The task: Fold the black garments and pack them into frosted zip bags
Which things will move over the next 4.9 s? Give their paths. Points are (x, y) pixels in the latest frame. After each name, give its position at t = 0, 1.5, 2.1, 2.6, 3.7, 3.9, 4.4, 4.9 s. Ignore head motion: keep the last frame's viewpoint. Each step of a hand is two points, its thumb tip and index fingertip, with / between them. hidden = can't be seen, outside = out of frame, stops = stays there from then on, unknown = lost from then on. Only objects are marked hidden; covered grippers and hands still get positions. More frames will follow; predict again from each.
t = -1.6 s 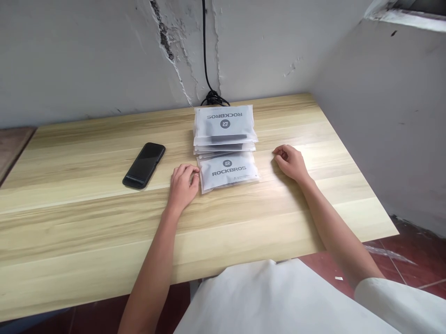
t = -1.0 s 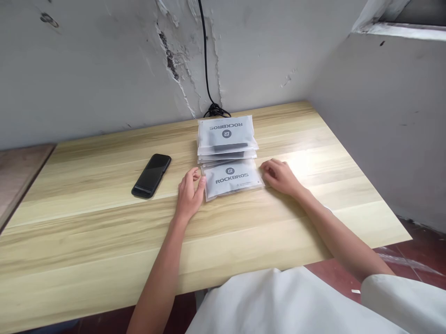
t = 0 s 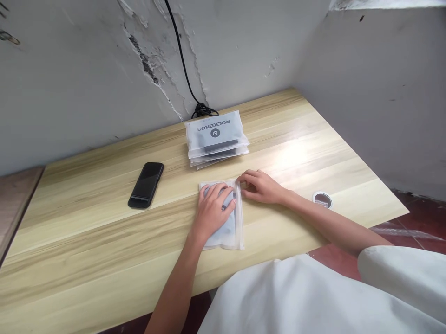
frosted ROCKBROS zip bag: (224, 218) (226, 213) (230, 213) (251, 223) (231, 174) stops
black garment: hidden hidden hidden (266, 214) (241, 203) (243, 209) (248, 239) (240, 211)
left hand: (233, 199)/(235, 192) (229, 192)/(232, 188) (216, 186)/(219, 184) (238, 198)/(236, 183) (229, 197)/(226, 179) (236, 202)/(230, 183) (219, 204)/(210, 199) (205, 200)/(198, 184)
right hand: (243, 190)/(238, 184) (250, 226)/(243, 230) (239, 208)/(228, 197) (261, 211)/(251, 210) (258, 191)/(246, 178) (255, 198)/(241, 184) (267, 223)/(232, 193) (290, 216)/(273, 211)

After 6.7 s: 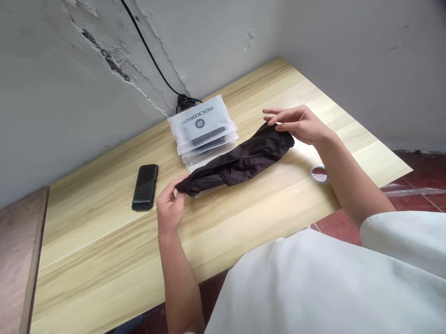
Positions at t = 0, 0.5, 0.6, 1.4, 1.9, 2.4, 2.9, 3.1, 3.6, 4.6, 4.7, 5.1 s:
frosted ROCKBROS zip bag: (206, 161) (206, 161) (206, 161) (206, 161) (206, 161) (206, 161) (206, 161) (206, 161) (246, 161) (287, 136) stops
black garment: (238, 164) (240, 242) (237, 233) (228, 202) (234, 217) (239, 220) (242, 216) (235, 221) (238, 228) (239, 221) (236, 215) (235, 197)
left hand: (187, 186)/(189, 182) (176, 204)/(185, 200) (192, 199)/(194, 195) (176, 203)/(177, 197) (216, 227)/(215, 225) (216, 202)/(211, 213) (230, 205)/(230, 194) (227, 211)/(226, 200) (234, 218)/(236, 204) (241, 205)/(238, 189) (242, 196)/(236, 178) (251, 211)/(236, 182)
right hand: (274, 131)/(271, 125) (291, 185)/(272, 184) (278, 188)/(268, 185) (275, 171)/(275, 170) (280, 216)/(273, 220) (277, 190)/(268, 189) (244, 167)/(237, 170) (263, 146)/(258, 147) (273, 161)/(262, 156) unknown

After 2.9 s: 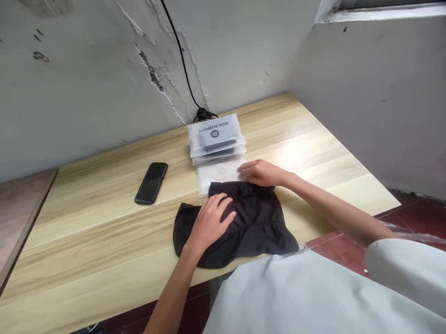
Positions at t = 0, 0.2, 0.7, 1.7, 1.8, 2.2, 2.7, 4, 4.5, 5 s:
frosted ROCKBROS zip bag: (222, 173) (222, 173) (252, 170) (291, 151) stops
black garment: (240, 223) (233, 227) (235, 236) (237, 230) (236, 222) (236, 205) (238, 205) (233, 222) stops
frosted ROCKBROS zip bag: (214, 135) (214, 135) (214, 135) (214, 135) (214, 135) (214, 135) (214, 135) (245, 220) (233, 211) (225, 220)
left hand: (231, 211)/(232, 201) (227, 216)/(228, 206) (233, 224)/(236, 211) (241, 212)/(240, 197) (243, 204)/(239, 187) (250, 221)/(240, 191) (242, 217)/(236, 195) (223, 187)/(223, 196) (183, 184)/(203, 204) (242, 178)/(236, 183)
right hand: (249, 177)/(242, 179) (268, 161)/(264, 162) (276, 176)/(266, 171) unknown

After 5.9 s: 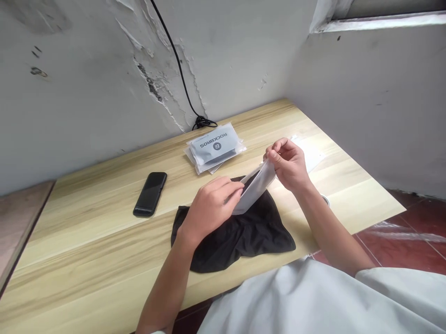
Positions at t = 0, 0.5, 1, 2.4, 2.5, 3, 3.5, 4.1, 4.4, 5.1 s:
frosted ROCKBROS zip bag: (252, 187) (234, 183) (261, 142) (293, 159) stops
black garment: (249, 183) (233, 181) (217, 173) (254, 190) (254, 192) (242, 193) (236, 202) (231, 213) (228, 218) (236, 216)
left hand: (239, 191)/(243, 193) (234, 189)/(235, 181) (217, 170)/(212, 161) (248, 196)/(242, 179) (252, 202)/(244, 173) (216, 199)/(212, 188) (231, 212)/(221, 195) (190, 232)/(180, 221) (174, 233)/(166, 223) (224, 208)/(221, 197)
right hand: (267, 152)/(275, 153) (238, 169)/(243, 147) (274, 141)/(271, 138) (249, 172)/(243, 176) (250, 170)/(242, 173) (260, 192)/(242, 165) (256, 201)/(240, 181) (274, 210)/(254, 196) (269, 201)/(263, 197) (257, 180)/(261, 177)

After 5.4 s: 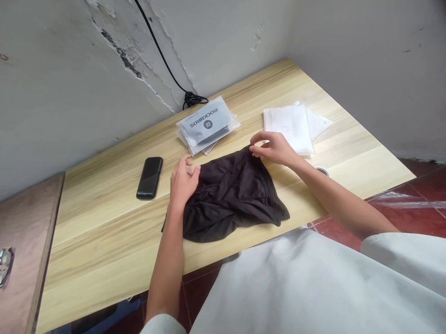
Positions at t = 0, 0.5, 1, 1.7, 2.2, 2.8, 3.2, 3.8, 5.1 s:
black garment: (226, 195) (225, 197) (222, 201) (223, 203) (227, 199) (220, 198) (224, 207) stops
frosted ROCKBROS zip bag: (207, 124) (207, 124) (207, 124) (207, 124) (207, 124) (207, 124) (201, 126) (194, 139) (141, 167)
black garment: hidden hidden hidden hidden hidden hidden hidden (197, 140) (162, 164)
left hand: (199, 168)/(195, 161) (201, 217)/(200, 213) (192, 223)/(195, 218) (184, 192)/(186, 186) (227, 192)/(215, 167) (220, 207)/(213, 184) (200, 148)/(202, 138) (185, 130)/(167, 107) (126, 147)/(139, 141)
right hand: (249, 149)/(251, 146) (275, 208)/(254, 208) (274, 212)/(264, 214) (242, 185)/(235, 167) (230, 182)/(226, 159) (238, 223)/(227, 193) (231, 130)/(233, 123) (203, 119)/(204, 119) (182, 146)/(183, 106)

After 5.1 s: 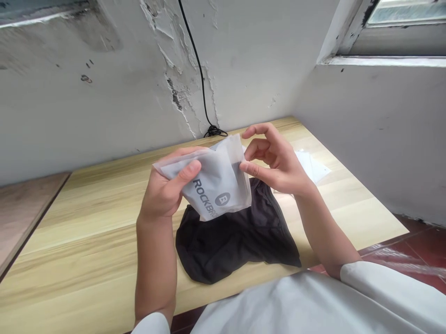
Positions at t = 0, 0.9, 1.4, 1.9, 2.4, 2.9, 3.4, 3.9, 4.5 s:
frosted ROCKBROS zip bag: (211, 179) (185, 166) (200, 165) (233, 164) (286, 169) (307, 178) stops
black garment: (217, 179) (193, 165) (206, 164) (237, 163) (340, 99) (361, 97) (293, 149) (285, 171) (240, 188)
left hand: (199, 163)/(199, 159) (149, 136)/(155, 135) (165, 137)/(173, 138) (214, 151)/(218, 148) (266, 151)/(262, 153) (291, 187)/(298, 198) (257, 210)/(255, 194) (218, 185)/(219, 182) (241, 189)/(236, 179)
right hand: (240, 169)/(244, 142) (230, 190)/(224, 171) (236, 168)/(233, 168) (239, 164)/(237, 163) (365, 78)/(346, 93) (371, 85)/(340, 100) (290, 142)/(292, 141) (280, 162)/(273, 153) (246, 179)/(243, 173)

